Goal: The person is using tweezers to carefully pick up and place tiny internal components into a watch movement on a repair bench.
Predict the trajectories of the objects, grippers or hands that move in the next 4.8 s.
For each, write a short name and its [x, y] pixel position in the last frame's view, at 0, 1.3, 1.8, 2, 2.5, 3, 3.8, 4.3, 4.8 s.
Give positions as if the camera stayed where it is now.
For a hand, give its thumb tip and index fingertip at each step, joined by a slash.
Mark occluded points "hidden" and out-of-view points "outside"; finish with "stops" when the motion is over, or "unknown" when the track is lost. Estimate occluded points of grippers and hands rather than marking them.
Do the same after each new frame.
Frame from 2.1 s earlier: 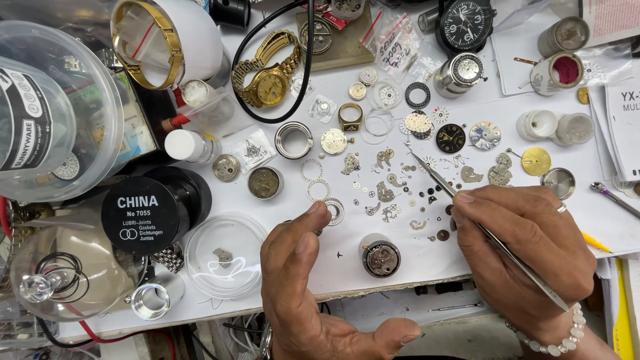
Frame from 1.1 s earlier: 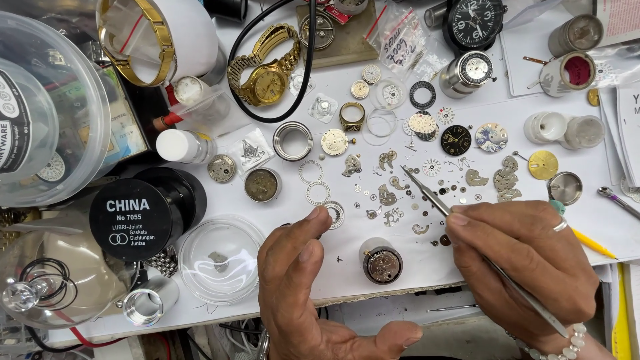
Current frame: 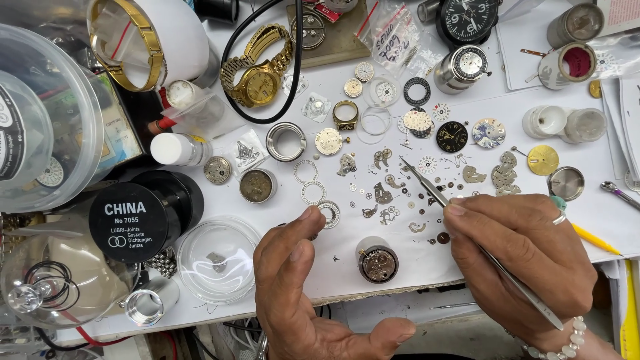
steel tweezers: [481, 243] [485, 248] [486, 247] [486, 246] [483, 247] [488, 249] outside outside outside
multitester instruction manual: [631, 130] [631, 130] [631, 130] [631, 130] [631, 130] [631, 130] [631, 130] outside outside
left hand: [409, 331]/[303, 250] [419, 323]/[302, 251] [421, 319]/[305, 250] [422, 316]/[307, 249] [421, 315]/[309, 248] [425, 314]/[312, 251] outside/[441, 295] outside outside
right hand: [457, 214]/[455, 213] [458, 223]/[458, 214] [461, 225]/[461, 215] [461, 224]/[459, 215] [457, 221]/[457, 214] [460, 223]/[461, 216] outside outside outside

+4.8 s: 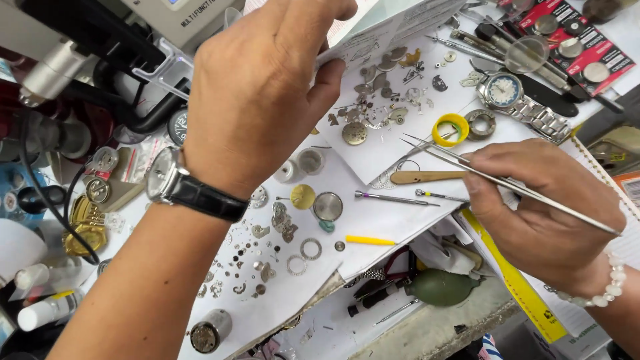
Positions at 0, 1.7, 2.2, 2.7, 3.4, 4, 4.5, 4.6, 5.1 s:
steel tweezers: [511, 186] hidden [309, 312] [330, 323] [303, 323] [301, 324] [305, 315] [305, 314] [306, 277]
multitester instruction manual: [385, 28] hidden hidden hidden hidden hidden [333, 141] stops

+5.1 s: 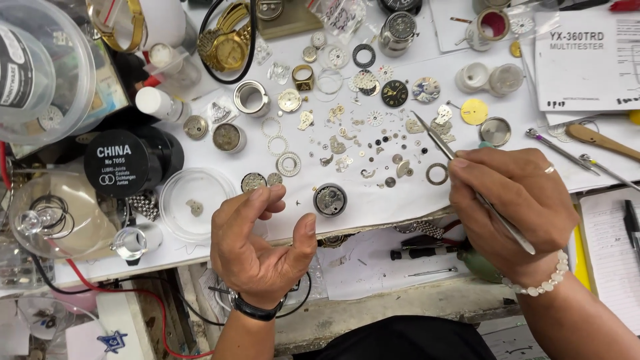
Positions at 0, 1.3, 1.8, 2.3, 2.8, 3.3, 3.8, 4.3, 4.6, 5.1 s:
steel tweezers: [473, 183] outside outside outside outside outside outside outside outside outside
multitester instruction manual: [588, 60] outside outside outside outside outside outside outside outside outside
round brass movement plate: hidden hidden [621, 59] [591, 67] [575, 87] stops
small half-round metal watch rotor: hidden hidden outside outside outside outside [620, 83] [606, 88] stops
left hand: [307, 213]/[256, 198] [550, 102]/outside outside outside outside outside outside outside outside outside
right hand: [460, 161]/[458, 168] outside outside outside/[632, 147] [638, 194]/[636, 169] outside outside outside outside outside

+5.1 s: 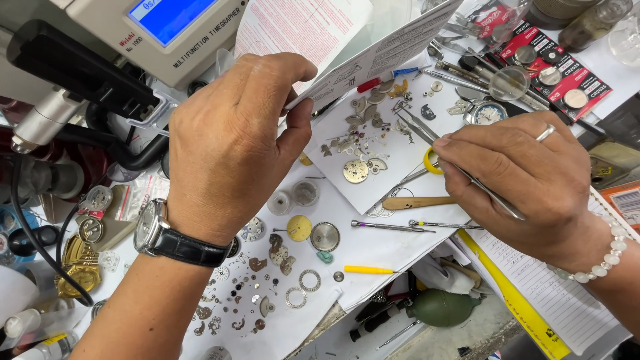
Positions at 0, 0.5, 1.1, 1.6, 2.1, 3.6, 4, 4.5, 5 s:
steel tweezers: [460, 164] [461, 169] [456, 162] [475, 156] [469, 162] outside outside outside outside
left hand: [287, 93]/[303, 74] [286, 97]/[303, 72] [284, 99]/[305, 71] [285, 98]/[306, 74] [285, 98]/[308, 72] outside outside outside outside
right hand: [444, 152]/[443, 152] [443, 157]/[444, 156] [446, 150]/[436, 153] [453, 140]/[456, 141] [448, 143]/[449, 146] outside outside outside outside

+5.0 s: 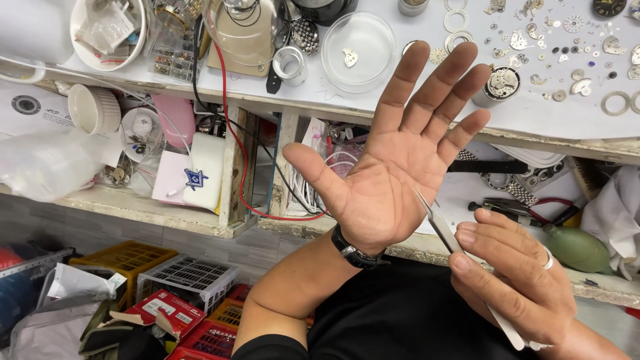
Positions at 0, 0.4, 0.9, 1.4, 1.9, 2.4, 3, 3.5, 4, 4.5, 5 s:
steel tweezers: [468, 269] [469, 265] [464, 261] [465, 261] [458, 257] [493, 237] [546, 235] [545, 241] [542, 244] [546, 240] outside
left hand: [284, 157]/[421, 51] [291, 170]/[388, 54] [290, 166]/[387, 52] [291, 162]/[394, 49] [292, 166]/[390, 51] [299, 150]/[409, 57] [312, 126]/[435, 63] [353, 123]/[496, 123] [383, 134]/[514, 146] [386, 133]/[517, 147] [494, 191]/[519, 185]
right hand: [455, 273]/[458, 260] [455, 264]/[466, 250] [450, 264]/[457, 250] [452, 265]/[460, 250] [447, 259]/[451, 251] [477, 234]/[489, 216] [530, 235]/[535, 212] [546, 251]/[526, 239] [524, 243]/[513, 246] [528, 244]/[508, 242] outside

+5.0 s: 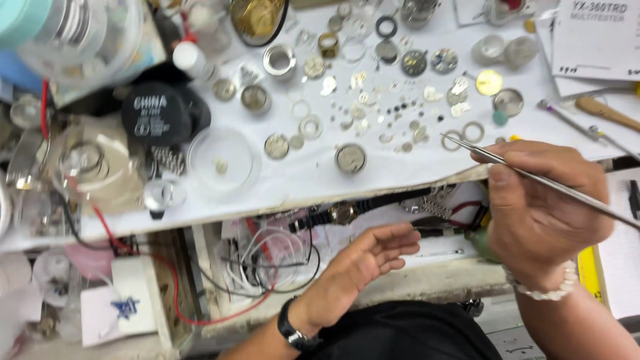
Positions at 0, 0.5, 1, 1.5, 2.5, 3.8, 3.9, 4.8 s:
steel tweezers: [542, 181] [498, 144] [476, 143] [491, 153] [493, 137] [498, 140] [493, 141] [511, 155]
left hand: [369, 263]/[407, 228] [413, 252]/[421, 214] [410, 247]/[421, 210] [413, 244]/[422, 211] [417, 254]/[420, 214] [411, 243]/[419, 210] [408, 246]/[418, 210] [367, 166]/[324, 132]
right hand: [502, 162]/[515, 156] [455, 112]/[459, 110] [439, 111]/[441, 107] [455, 117]/[456, 116] [453, 103]/[456, 103] [464, 117]/[472, 109] [469, 125]/[485, 118] [484, 132]/[501, 116]

